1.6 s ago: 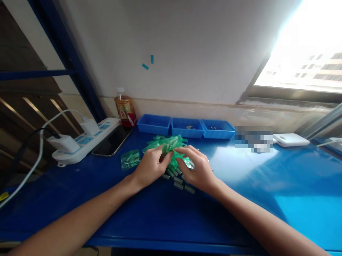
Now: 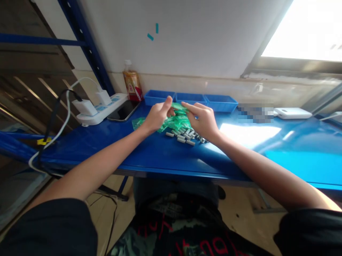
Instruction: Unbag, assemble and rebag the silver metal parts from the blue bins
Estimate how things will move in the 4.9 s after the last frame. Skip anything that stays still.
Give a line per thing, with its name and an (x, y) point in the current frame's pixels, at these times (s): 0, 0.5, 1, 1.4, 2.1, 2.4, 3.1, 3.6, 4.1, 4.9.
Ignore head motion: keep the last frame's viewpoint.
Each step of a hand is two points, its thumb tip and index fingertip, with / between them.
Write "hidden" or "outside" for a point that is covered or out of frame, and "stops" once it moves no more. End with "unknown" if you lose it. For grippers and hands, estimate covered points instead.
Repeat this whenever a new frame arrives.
small green plastic bag: (178, 109) (184, 109) (180, 106) (186, 108) (161, 84) hidden hidden hidden hidden hidden
small green plastic bag: hidden hidden hidden hidden hidden hidden (188, 117) (182, 108) (188, 114) (180, 109)
left hand: (176, 103)/(176, 114) (181, 116)/(183, 114) (179, 108)/(176, 111) (184, 119)/(182, 114) (163, 88)/(159, 81) (165, 107)/(163, 106) (189, 118)/(185, 117) (180, 102)/(182, 119) (187, 120)/(192, 111) (180, 104)/(177, 101)
right hand: (188, 112)/(181, 107) (187, 104)/(188, 114) (186, 112)/(180, 112) (188, 106)/(186, 112) (183, 118)/(179, 114) (177, 132)/(174, 124) (189, 107)/(188, 125) (191, 116)/(184, 116) (192, 107)/(188, 116) (188, 117)/(180, 118)

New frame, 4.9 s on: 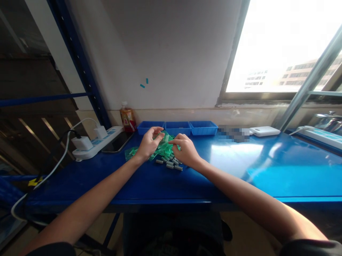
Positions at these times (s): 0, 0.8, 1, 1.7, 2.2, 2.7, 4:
small green plastic bag: (166, 138) (161, 130) (154, 114) hidden hidden hidden hidden
left hand: (166, 134)/(164, 131) (160, 126)/(158, 129) (151, 116)/(154, 124) (151, 136)/(150, 138) (179, 143)/(180, 143) (169, 130)/(171, 132) (178, 140)/(179, 138)
right hand: (173, 144)/(167, 145) (174, 141)/(169, 132) (173, 143)/(168, 136) (183, 143)/(172, 141) (180, 129)/(180, 139) (182, 138)/(174, 131) (181, 131)/(178, 137)

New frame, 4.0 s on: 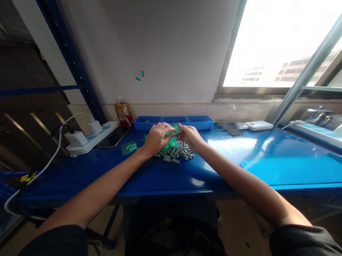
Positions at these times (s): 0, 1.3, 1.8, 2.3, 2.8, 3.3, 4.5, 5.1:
small green plastic bag: hidden hidden (165, 135) (175, 125) (174, 124) stops
left hand: (175, 134)/(175, 132) (157, 130)/(156, 133) (162, 132)/(163, 131) (171, 126)/(170, 125) (174, 129)/(172, 132) (176, 132)/(172, 135) (172, 125)/(169, 126) (172, 129)/(170, 132)
right hand: (178, 125)/(175, 131) (172, 138)/(171, 135) (171, 140)/(170, 138) (176, 128)/(179, 131) (174, 128)/(179, 131) (177, 126)/(178, 131) (180, 126)/(181, 130) (180, 126)/(183, 130)

